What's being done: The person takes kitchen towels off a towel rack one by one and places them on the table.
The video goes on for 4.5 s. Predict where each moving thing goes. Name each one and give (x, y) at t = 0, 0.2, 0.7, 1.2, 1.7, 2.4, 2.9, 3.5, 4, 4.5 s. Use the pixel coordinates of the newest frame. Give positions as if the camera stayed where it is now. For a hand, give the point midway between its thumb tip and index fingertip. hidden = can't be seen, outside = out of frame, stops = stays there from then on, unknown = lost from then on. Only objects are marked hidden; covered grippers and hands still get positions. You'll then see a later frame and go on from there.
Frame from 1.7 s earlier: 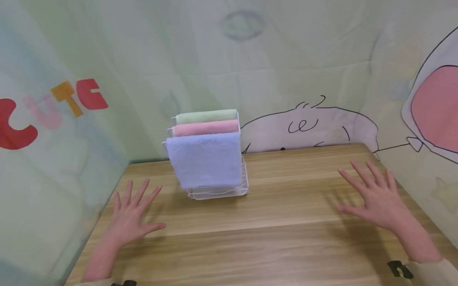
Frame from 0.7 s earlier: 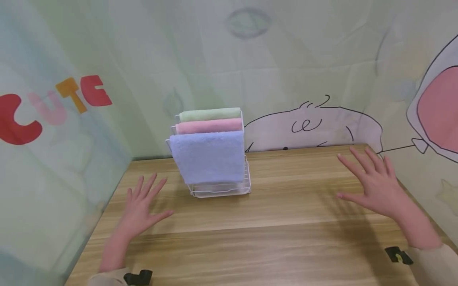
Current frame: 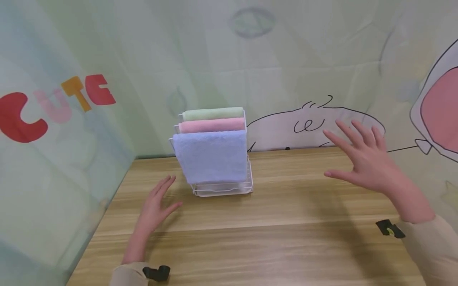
blue towel: (213, 156) (213, 156) (213, 156) (213, 156) (213, 156) (213, 156) (213, 156) (212, 157) (211, 154) (208, 132)
left hand: (172, 189) (174, 189) (179, 188) (182, 186) stops
right hand: (317, 154) (312, 151) (300, 146) (291, 145) (278, 142) (226, 134) (205, 135) (203, 139) (201, 133) (196, 108)

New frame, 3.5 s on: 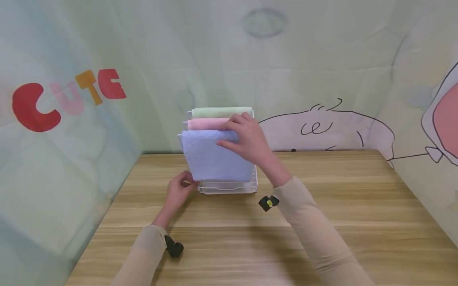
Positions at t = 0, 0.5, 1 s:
blue towel: (218, 156) (217, 152) (216, 130)
right hand: (211, 136) (209, 131) (207, 106)

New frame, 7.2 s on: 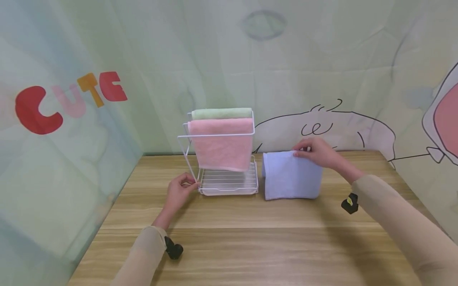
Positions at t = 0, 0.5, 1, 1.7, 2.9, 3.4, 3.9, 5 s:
right hand: (283, 153) (281, 148) (277, 147) (277, 152) (279, 145) (280, 133) (273, 120) (245, 101)

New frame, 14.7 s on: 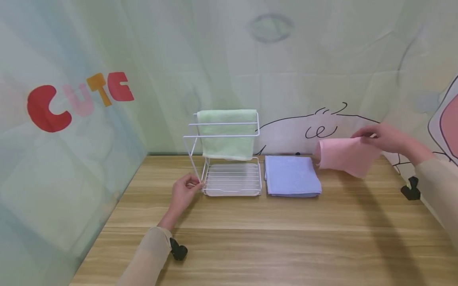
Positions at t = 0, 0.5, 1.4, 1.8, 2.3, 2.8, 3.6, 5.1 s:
pink towel: (348, 156) (361, 175) (351, 175) (350, 175) stops
right hand: (345, 140) (356, 154) (340, 148) (339, 150) (339, 155) (340, 156) (339, 151) (296, 113)

